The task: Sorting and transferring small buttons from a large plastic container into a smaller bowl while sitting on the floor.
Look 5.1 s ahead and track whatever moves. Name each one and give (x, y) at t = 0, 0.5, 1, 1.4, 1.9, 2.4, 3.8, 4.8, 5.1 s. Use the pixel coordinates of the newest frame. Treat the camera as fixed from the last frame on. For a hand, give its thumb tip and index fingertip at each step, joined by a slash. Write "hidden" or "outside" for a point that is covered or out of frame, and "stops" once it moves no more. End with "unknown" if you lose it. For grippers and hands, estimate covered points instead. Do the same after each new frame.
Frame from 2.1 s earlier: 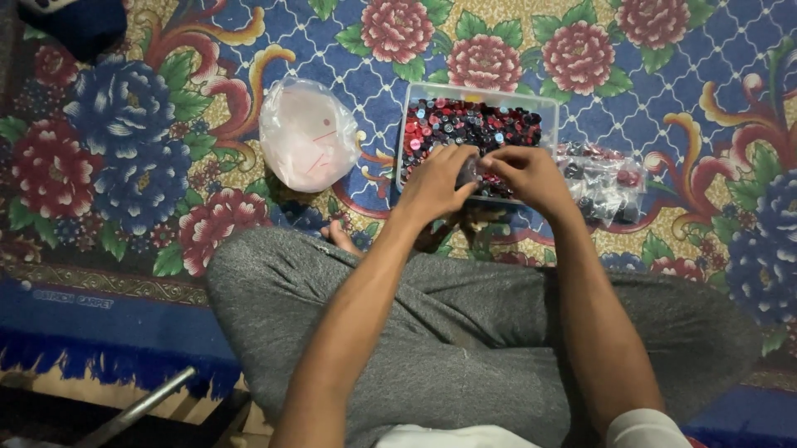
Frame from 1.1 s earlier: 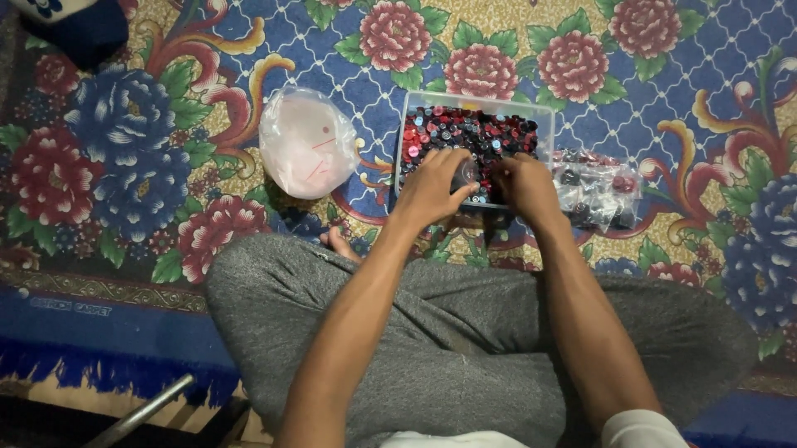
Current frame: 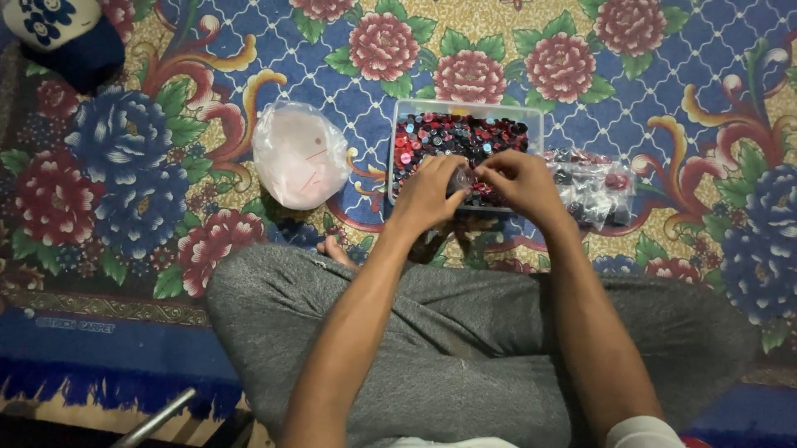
small clear plastic bag of buttons: (460, 180) (459, 170) (465, 168) (467, 181) (459, 175) (447, 166) (456, 171) stops
left hand: (462, 195)/(466, 165) (469, 182)/(460, 156) (476, 181)/(466, 154) (471, 197)/(475, 162) (468, 192)/(469, 159) (455, 182)/(456, 148) (461, 189)/(462, 155) stops
right hand: (477, 174)/(476, 171) (500, 167)/(502, 153) (493, 167)/(494, 162) (476, 184)/(473, 180) (514, 174)/(509, 168) (494, 177)/(483, 159) (484, 186)/(478, 169) (473, 181)/(469, 172) (473, 173)/(470, 167)

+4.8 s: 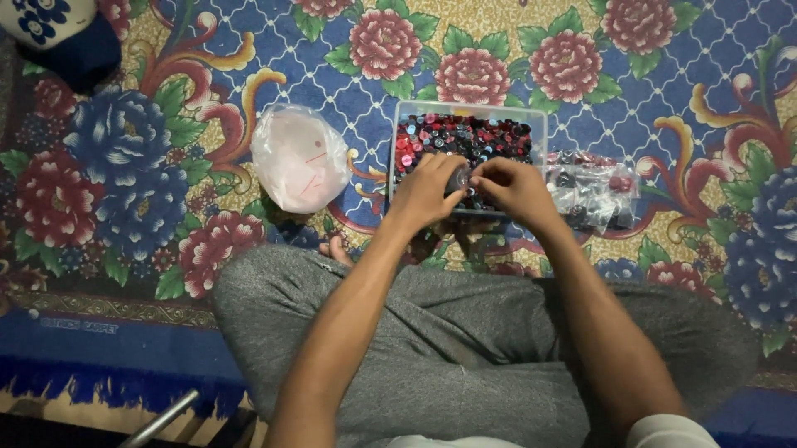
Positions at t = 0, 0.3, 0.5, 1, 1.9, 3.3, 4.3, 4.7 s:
right hand: (475, 187)/(471, 178) (476, 179)/(473, 172) (488, 169)/(486, 163) (491, 190)/(492, 181) (489, 165)/(488, 158) (470, 188)/(471, 180) (497, 182)/(493, 171) (495, 179)/(494, 171)

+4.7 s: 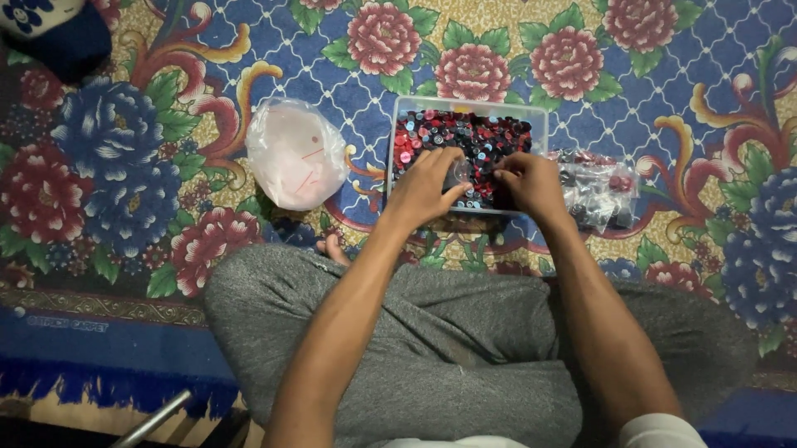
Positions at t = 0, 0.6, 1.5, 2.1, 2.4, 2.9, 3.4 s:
small clear plastic bag of buttons: (457, 173) (457, 173) (459, 174) (459, 174) (457, 174) (461, 178) (475, 171)
left hand: (463, 192)/(462, 161) (464, 190)/(464, 159) (465, 191)/(466, 159) (464, 193)/(465, 161) (465, 191)/(464, 160) (465, 197)/(470, 160) (480, 195)/(475, 147)
right hand: (495, 177)/(494, 169) (492, 172)/(491, 162) (500, 186)/(494, 168) (497, 178)/(494, 170) (499, 179)/(498, 172) (471, 183)/(469, 177) (500, 174)/(496, 171)

